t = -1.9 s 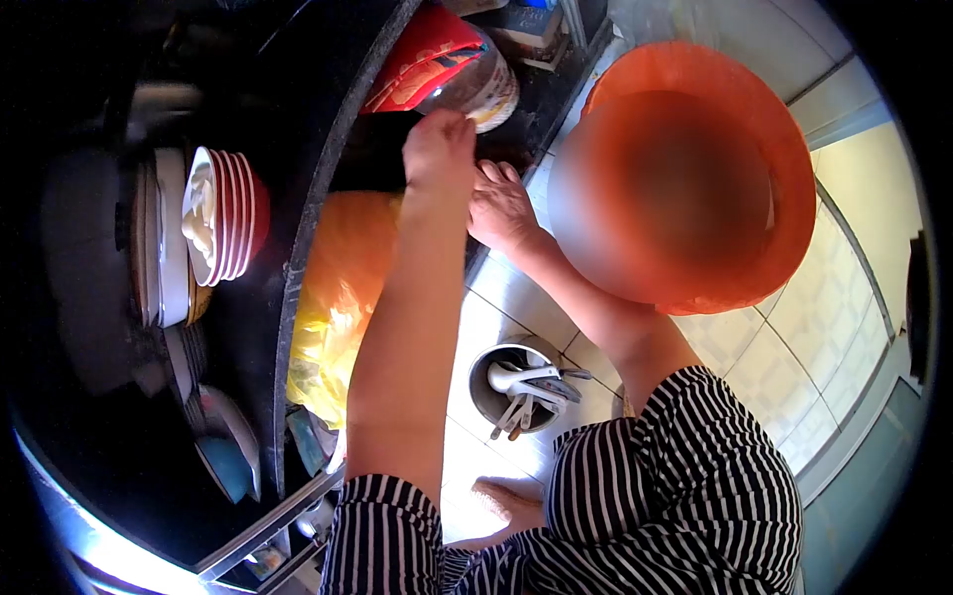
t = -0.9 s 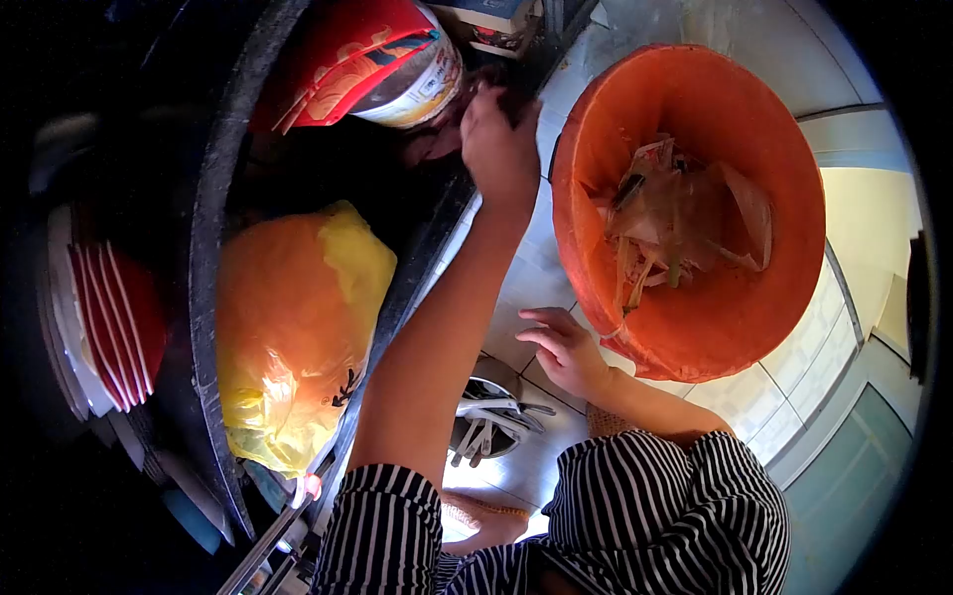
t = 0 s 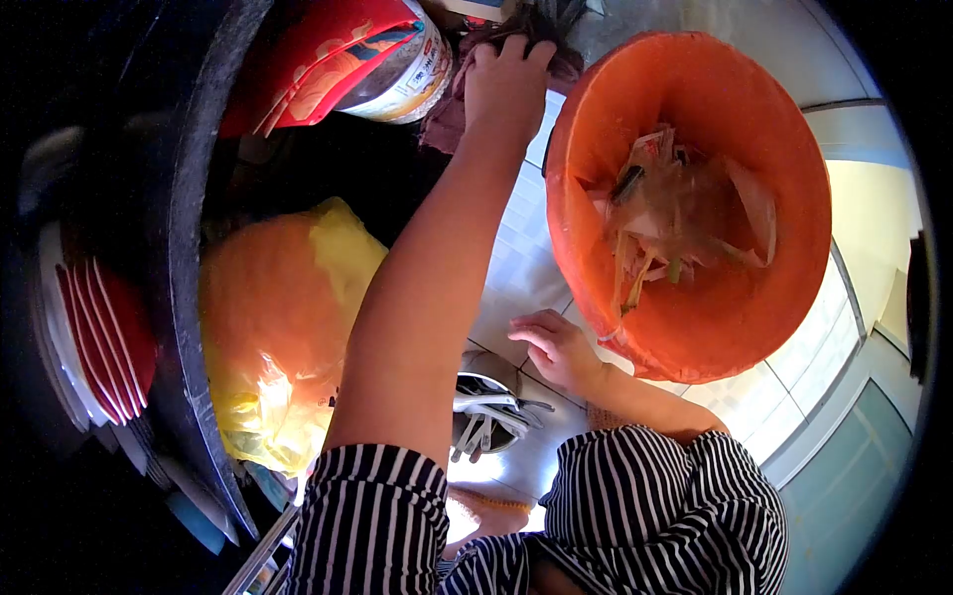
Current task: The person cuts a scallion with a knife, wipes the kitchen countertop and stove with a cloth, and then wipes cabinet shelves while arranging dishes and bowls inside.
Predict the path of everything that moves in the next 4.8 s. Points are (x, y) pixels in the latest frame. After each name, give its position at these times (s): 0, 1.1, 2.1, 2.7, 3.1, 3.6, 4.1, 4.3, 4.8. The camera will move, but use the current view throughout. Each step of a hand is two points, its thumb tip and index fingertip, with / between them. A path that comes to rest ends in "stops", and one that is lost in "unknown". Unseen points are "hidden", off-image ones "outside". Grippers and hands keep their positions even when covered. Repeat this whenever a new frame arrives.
dark maroon cloth: (484, 77) (430, 169) (414, 192) (393, 291) (378, 322) (385, 379) (356, 429) (379, 403) (428, 460)
left hand: (542, 80)/(548, 52) (434, 197)/(398, 167) (331, 351)/(318, 319) (439, 518)/(448, 497) (412, 527)/(405, 506) (439, 519)/(439, 503) (440, 516)/(438, 500) (433, 513)/(425, 496) (430, 508)/(425, 493)
right hand: (533, 344)/(517, 336) (508, 344)/(494, 340) (387, 253)/(390, 239) (381, 339)/(365, 316) (376, 385)/(367, 366) (372, 418)/(361, 411) (354, 460)/(345, 459) (368, 442)/(361, 435) (428, 382)/(424, 354)

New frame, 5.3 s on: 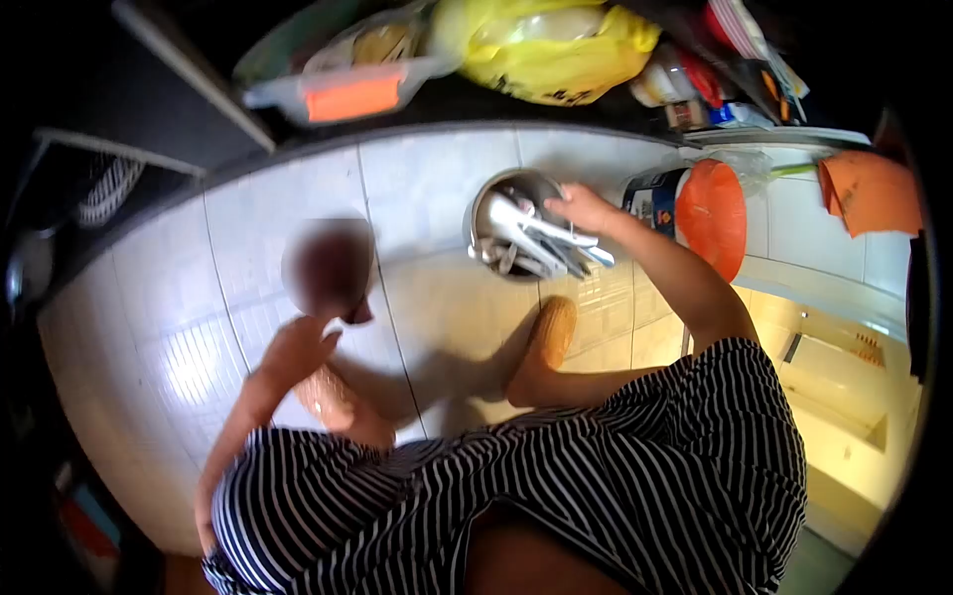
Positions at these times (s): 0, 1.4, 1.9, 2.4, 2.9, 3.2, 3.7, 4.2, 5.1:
dark maroon cloth: (334, 271) (334, 271) (334, 271) (328, 264) (329, 158) (292, 168) hidden (158, 139) hidden
steel pot of utensils: (520, 225) (759, 33) (755, 14) stops
left hand: (334, 339)/(332, 315) (341, 348)/(340, 325) (348, 347)/(346, 323) (353, 368)/(357, 357) (340, 367)/(341, 355) (344, 354)/(346, 347) (353, 340)/(354, 325) (358, 347)/(359, 337) unknown
right hand: (546, 206)/(552, 209) (781, 55)/(771, 55) (749, 56)/(731, 38) (327, 303)/(305, 288) (330, 173)/(302, 150) (297, 167)/(274, 157) unknown

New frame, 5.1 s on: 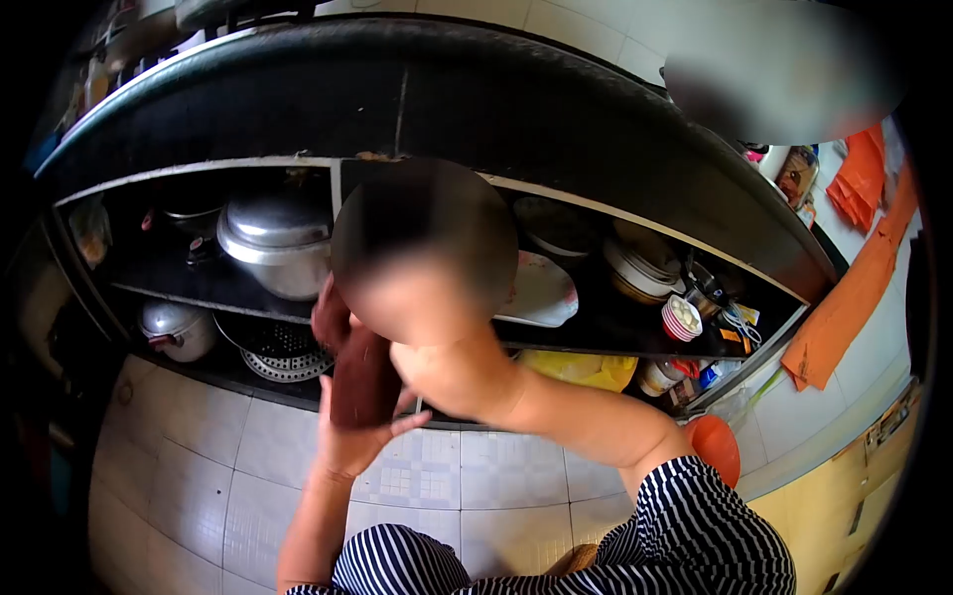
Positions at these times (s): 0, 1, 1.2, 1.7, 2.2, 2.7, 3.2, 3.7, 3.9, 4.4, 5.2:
dark maroon cloth: (360, 364) (609, 109) (725, 192) (827, 236) (666, 130) (799, 210) (691, 166) (821, 240) (836, 268) (801, 221) (806, 268)
left hand: (341, 375)/(382, 351) (518, 496)/(505, 487) (511, 493)/(499, 482) (598, 372)/(617, 354) (640, 43)/(594, 41) (656, 57)/(599, 61) (576, 47)/(567, 30) (607, 39)/(568, 38) (578, 21)/(531, 26) (724, 107)/(677, 81) (752, 155)/(722, 125)
right hand: (380, 345)/(362, 330) (635, 119)/(632, 86) (761, 196)/(774, 184) (834, 238)/(820, 235) (701, 134)/(727, 115) (803, 218)/(809, 212) (692, 128)/(712, 110) (824, 263)/(830, 249) (836, 282)/(843, 274) (813, 241)/(818, 237) (809, 269)/(827, 269)

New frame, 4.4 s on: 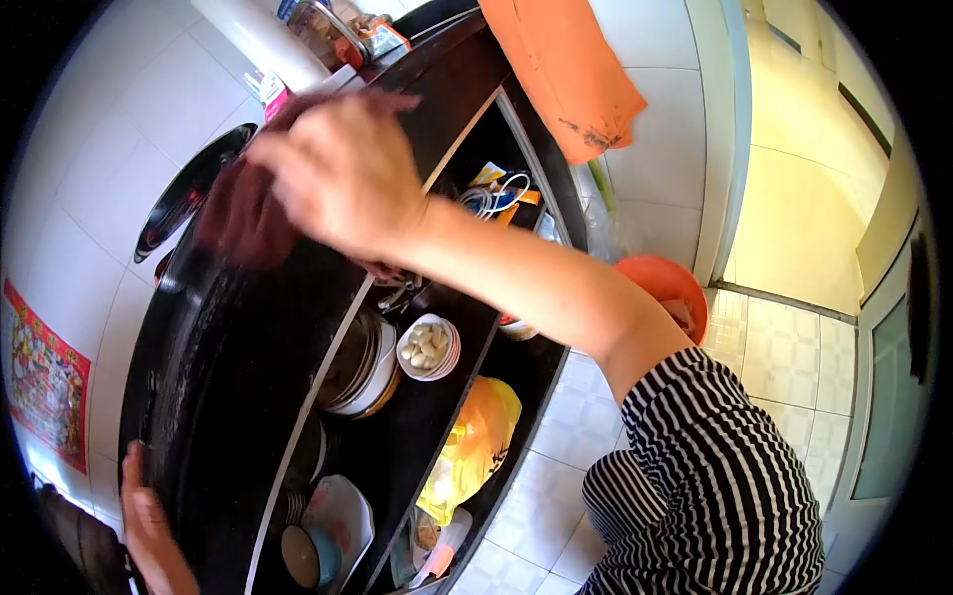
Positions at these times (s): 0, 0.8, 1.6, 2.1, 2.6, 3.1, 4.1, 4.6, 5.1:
dark maroon cloth: (261, 201) (400, 128) (540, 120) (620, 275) (755, 310) (720, 304) (607, 424) stops
orange-lined trash bucket: (666, 299) (666, 299) (666, 299) (641, 313) (693, 310) (754, 321) stops
scallion in clear plastic bag: (605, 211) (605, 211) (605, 211) (605, 211) (605, 211) (605, 211) (580, 234) hidden hidden
left hand: (122, 498)/(121, 471) (145, 476)/(135, 450) (135, 517)/(111, 491) (127, 520)/(103, 491) (125, 499)/(113, 486) (126, 500)/(108, 476) (132, 494)/(118, 481) unknown
right hand: (292, 181)/(286, 166) (402, 124)/(405, 88) (529, 97)/(528, 88) (596, 258)/(605, 242) (747, 292)/(751, 289) (700, 286)/(715, 282) (586, 252)/(595, 246) unknown

